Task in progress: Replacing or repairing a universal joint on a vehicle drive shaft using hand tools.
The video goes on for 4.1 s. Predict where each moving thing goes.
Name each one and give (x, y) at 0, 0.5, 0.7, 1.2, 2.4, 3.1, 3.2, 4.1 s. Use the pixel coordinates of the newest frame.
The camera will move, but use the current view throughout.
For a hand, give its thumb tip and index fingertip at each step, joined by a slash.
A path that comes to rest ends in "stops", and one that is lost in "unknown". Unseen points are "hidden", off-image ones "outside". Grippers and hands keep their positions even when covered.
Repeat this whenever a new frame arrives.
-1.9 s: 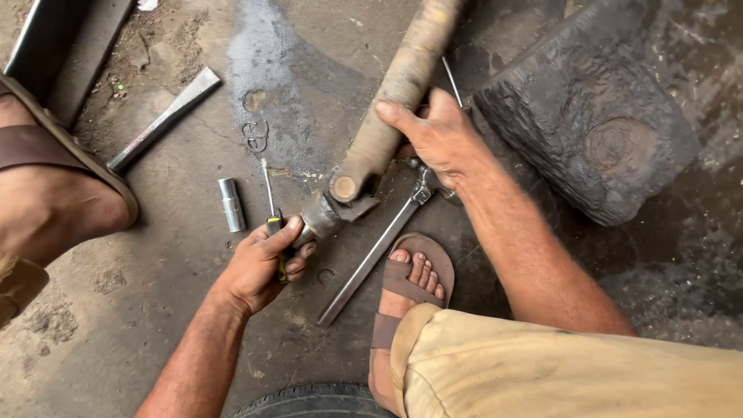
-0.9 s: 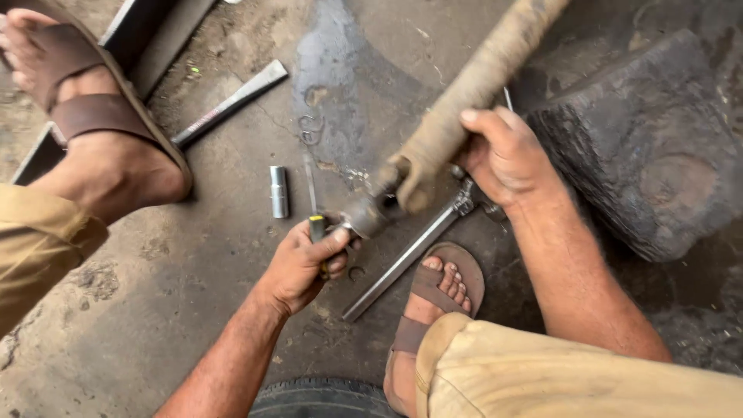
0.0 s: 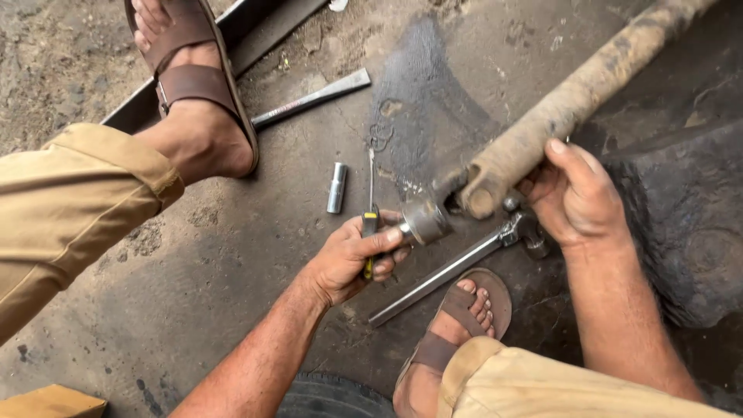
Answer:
rusty drive shaft with universal joint: (569, 107) (595, 67) (598, 61) (598, 53) (572, 86) (570, 97) (566, 98) (546, 118)
right hand: (556, 144)/(527, 140) (539, 147)/(512, 138) (539, 144)/(513, 133) (532, 146)/(510, 128) (521, 152)/(505, 145) (519, 152)/(503, 148) (516, 153)/(502, 149) (522, 137)/(504, 138)

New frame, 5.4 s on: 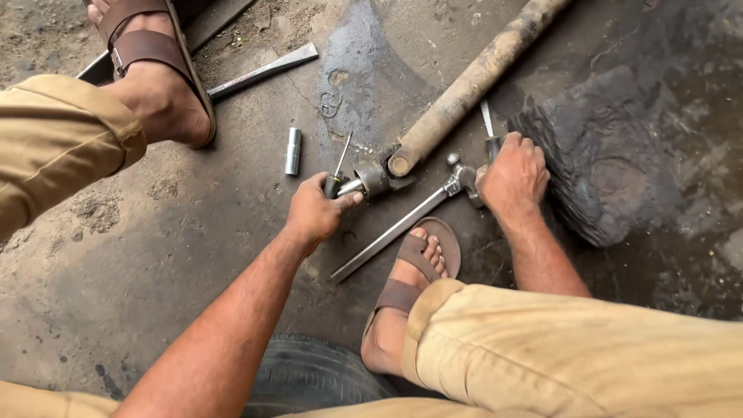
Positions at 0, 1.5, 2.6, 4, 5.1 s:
rusty drive shaft with universal joint: (476, 81) (475, 57) (477, 57) (489, 50) (500, 87)
small black and yellow screwdriver: (336, 176) (317, 160) (324, 165) (324, 153) (412, 138)
large grey and orange screwdriver: (492, 139) (468, 85) (479, 82) (473, 92) (499, 138)
left hand: (359, 199)/(344, 184) (338, 165)/(337, 179) (342, 173)/(350, 181) (347, 161)/(345, 160) (418, 152)/(419, 138)
right hand: (486, 168)/(510, 147) (431, 86)/(471, 98) (434, 73)/(475, 90) (441, 79)/(480, 89) (518, 123)/(541, 112)

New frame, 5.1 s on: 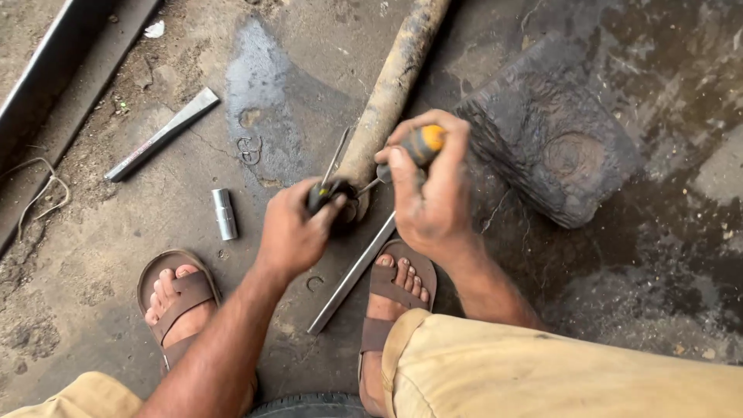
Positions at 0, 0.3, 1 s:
rusty drive shaft with universal joint: (389, 95) (371, 105) (366, 121)
small black and yellow screwdriver: (325, 186) (337, 176) (339, 180)
large grey and orange screwdriver: (392, 168) (376, 167) (387, 179)
left hand: (337, 197)/(333, 182) (348, 202)/(350, 198) (340, 204)/(344, 195)
right hand: (400, 149)/(419, 126) (376, 145)/(385, 122) (433, 124)/(406, 137)

